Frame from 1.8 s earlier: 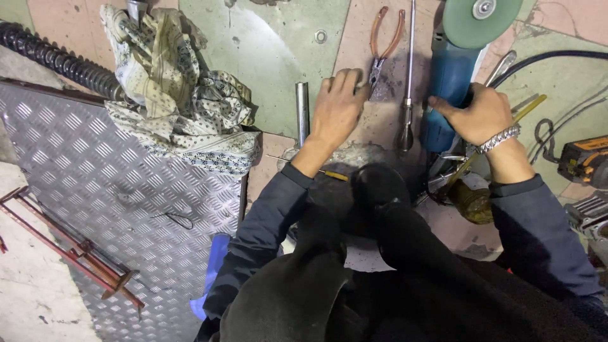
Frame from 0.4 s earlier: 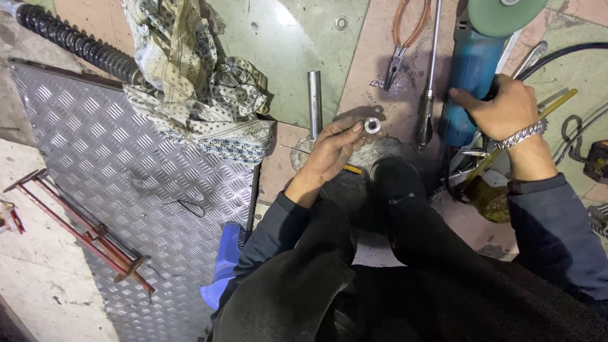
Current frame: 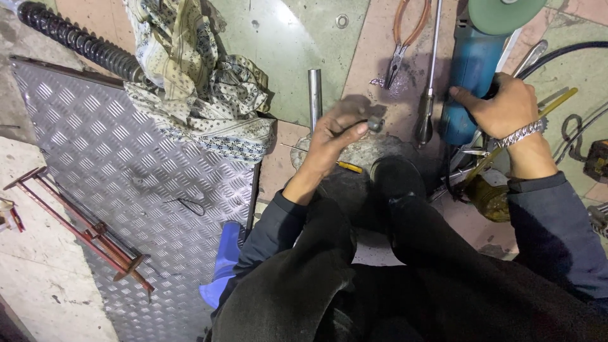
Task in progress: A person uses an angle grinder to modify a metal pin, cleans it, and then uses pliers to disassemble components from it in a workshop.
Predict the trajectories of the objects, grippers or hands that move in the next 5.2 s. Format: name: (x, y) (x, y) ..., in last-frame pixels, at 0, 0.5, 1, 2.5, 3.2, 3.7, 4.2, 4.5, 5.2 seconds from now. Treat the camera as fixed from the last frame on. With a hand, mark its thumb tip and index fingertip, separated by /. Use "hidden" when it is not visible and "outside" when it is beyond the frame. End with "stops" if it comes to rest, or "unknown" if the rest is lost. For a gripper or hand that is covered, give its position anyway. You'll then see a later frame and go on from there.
small metal ring nut: (374, 123) (350, 90) stops
steel tubular pin with flange and eyelet: (315, 103) (315, 95) (357, 134) (339, 145) (324, 140) (323, 147) (337, 123) (344, 124) (347, 146)
left hand: (363, 128)/(368, 123) (319, 89)/(300, 79) (354, 147)/(353, 128) (326, 141)/(325, 130) (331, 145)/(323, 132) (312, 136)/(306, 130) (327, 129)/(322, 130) (325, 135)/(316, 139) (346, 158)/(342, 142)
right hand: (452, 89)/(473, 101) (452, 87)/(481, 105) (361, 156)/(376, 145) (355, 165)/(352, 172) (355, 171)/(339, 167) (355, 159)/(346, 182) (353, 158)/(358, 157) (358, 152)/(366, 165) (355, 164)/(360, 133)

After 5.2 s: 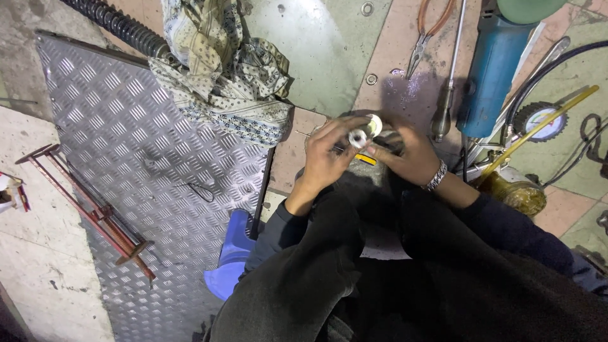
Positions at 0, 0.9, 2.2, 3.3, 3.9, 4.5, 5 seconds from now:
steel tubular pin with flange and eyelet: (365, 133) (382, 147) (389, 119) (344, 49) (390, 47) (397, 89) (357, 174)
dirty patterned cloth: (221, 68) (221, 68) (221, 68) (221, 68) (249, 99) (351, 57) (321, 138)
left hand: (366, 142)/(362, 126) (376, 151)/(380, 134) (378, 110)/(390, 113) (310, 141)/(311, 135) (227, 121)/(214, 111) (347, 85)/(342, 77) (299, 117)/(299, 107)
right hand: (371, 153)/(378, 122) (373, 139)/(373, 112) (374, 146)/(388, 107) (319, 51)/(334, 41) (391, 32)/(402, 27) (376, 88)/(399, 72) (357, 193)/(353, 174)

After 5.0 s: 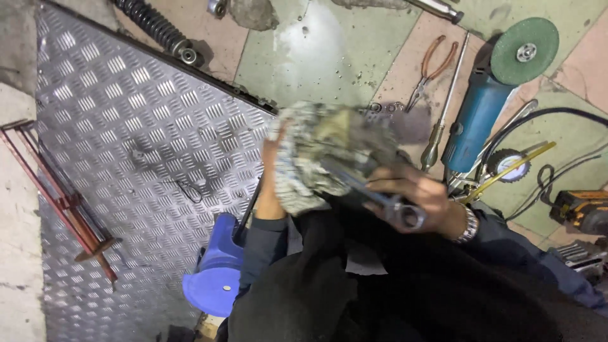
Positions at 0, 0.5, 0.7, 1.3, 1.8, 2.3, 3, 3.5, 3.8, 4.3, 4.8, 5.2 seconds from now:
steel tubular pin with flange and eyelet: (371, 190) (468, 158) (472, 159) (468, 161) (472, 153) (464, 136) (455, 135) (434, 129) (432, 122) (452, 126) (455, 147) (459, 148)
dirty patterned cloth: (325, 152) (307, 128) (318, 119) (328, 116) (335, 110) (389, 94) (380, 99) stops
left hand: (306, 130)/(306, 121) (351, 125)/(351, 106) (384, 121)/(373, 96) (399, 118)/(392, 116) (325, 91)/(313, 81) (397, 124)/(373, 67) (392, 131)/(371, 64) (390, 128)/(371, 65) (382, 122)/(373, 67) (387, 125)/(372, 69) (438, 169)/(434, 137) (435, 172)/(432, 140)
right hand: (368, 207)/(368, 189) (470, 165)/(481, 155) (472, 167)/(485, 158) (467, 163)/(479, 156) (471, 157)/(483, 150) (457, 145)/(481, 137) (444, 132)/(469, 126) (429, 121)/(441, 117) (423, 127)/(433, 116) (443, 127)/(455, 123) (485, 136)/(466, 141) (489, 133)/(466, 139)

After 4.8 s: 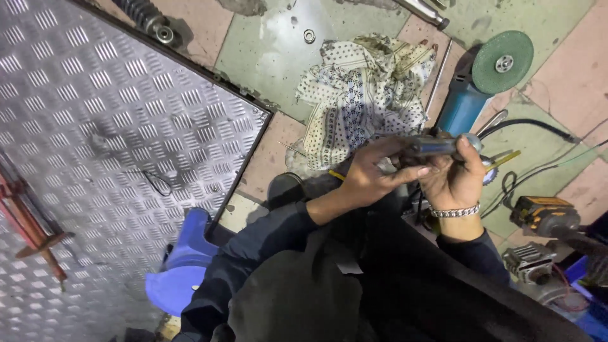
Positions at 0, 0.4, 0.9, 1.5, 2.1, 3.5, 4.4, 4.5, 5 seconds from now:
steel tubular pin with flange and eyelet: (439, 147) (444, 148) (436, 152) (405, 151) (379, 164) (356, 176) (362, 143) (356, 139) (334, 155)
dirty patterned cloth: (363, 97) (363, 97) (363, 97) (363, 97) (363, 97) (363, 97) (363, 97) (363, 97) (378, 94)
left hand: (425, 168)/(422, 136) (422, 170)/(421, 138) (410, 187)/(403, 178) (382, 191)/(377, 175) (374, 158)/(376, 155) (347, 186)/(352, 170) (356, 151)/(346, 157) (352, 148)/(341, 155) (333, 161)/(320, 171)
right hand: (465, 139)/(448, 143) (470, 136)/(448, 141) (426, 147)/(449, 146) (387, 140)/(399, 133) (382, 173)/(382, 165) (364, 180)/(365, 171) (383, 219)/(381, 208) (371, 212)/(371, 199) (362, 148)/(362, 132)

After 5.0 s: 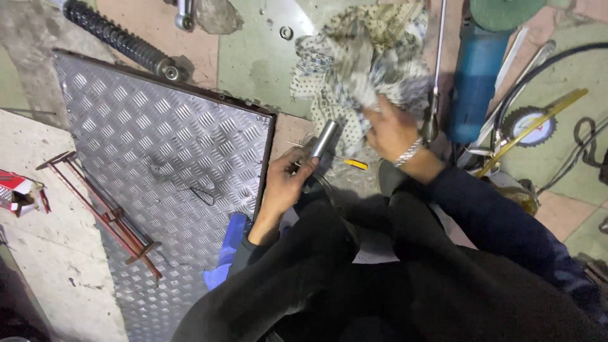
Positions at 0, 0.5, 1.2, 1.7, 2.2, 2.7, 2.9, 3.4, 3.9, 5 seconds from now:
steel tubular pin with flange and eyelet: (319, 147) (309, 137) (307, 136) (305, 151) (292, 158) (296, 164) (297, 166) (302, 171) (305, 174) (284, 159)
dirty patterned cloth: (363, 71) (352, 97) stops
orange-handled needle-nose pliers: hidden hidden (407, 11) (459, 95) (400, 159) (391, 165) (391, 164) (390, 165) (392, 167) (401, 158)
left hand: (318, 153)/(310, 165) (306, 147)/(301, 155) (304, 150)/(305, 148) (299, 163)/(302, 148) (293, 169)/(297, 149) (292, 174)/(298, 152) (293, 178)/(299, 155) (294, 178)/(304, 159) (296, 180)/(306, 163) (263, 162)/(276, 146)
right hand: (370, 129)/(366, 112) (412, 75)/(404, 60) (416, 34)/(424, 29) (473, 104)/(464, 98) (409, 183)/(414, 195) (403, 188)/(403, 203) (402, 187)/(400, 198) (396, 191)/(409, 202) (395, 192)/(422, 201) (406, 186)/(427, 190)

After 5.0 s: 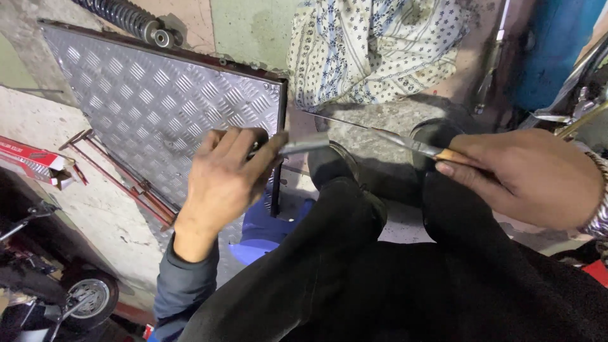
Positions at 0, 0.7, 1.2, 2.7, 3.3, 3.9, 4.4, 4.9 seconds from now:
steel tubular pin with flange and eyelet: (290, 146) (285, 155) (293, 159) (303, 159) (304, 161) (308, 160) (248, 127) (305, 125)
orange-handled needle-nose pliers: (442, 154) (420, 163) (417, 171) (416, 172) (414, 174) (409, 173) (432, 153) (432, 145)
left hand: (266, 150)/(279, 131) (283, 169)/(281, 150) (285, 168)/(287, 147) (293, 163)/(296, 146) (293, 165)/(295, 148) (296, 165)/(299, 147) (244, 163)/(231, 137) (308, 134)/(303, 114)
right hand: (444, 174)/(472, 178) (420, 177)/(440, 182) (420, 183)/(448, 192) (417, 187)/(421, 188) (416, 187)/(462, 207) (414, 188)/(421, 193) (429, 166)/(472, 187) (424, 154)/(460, 172)

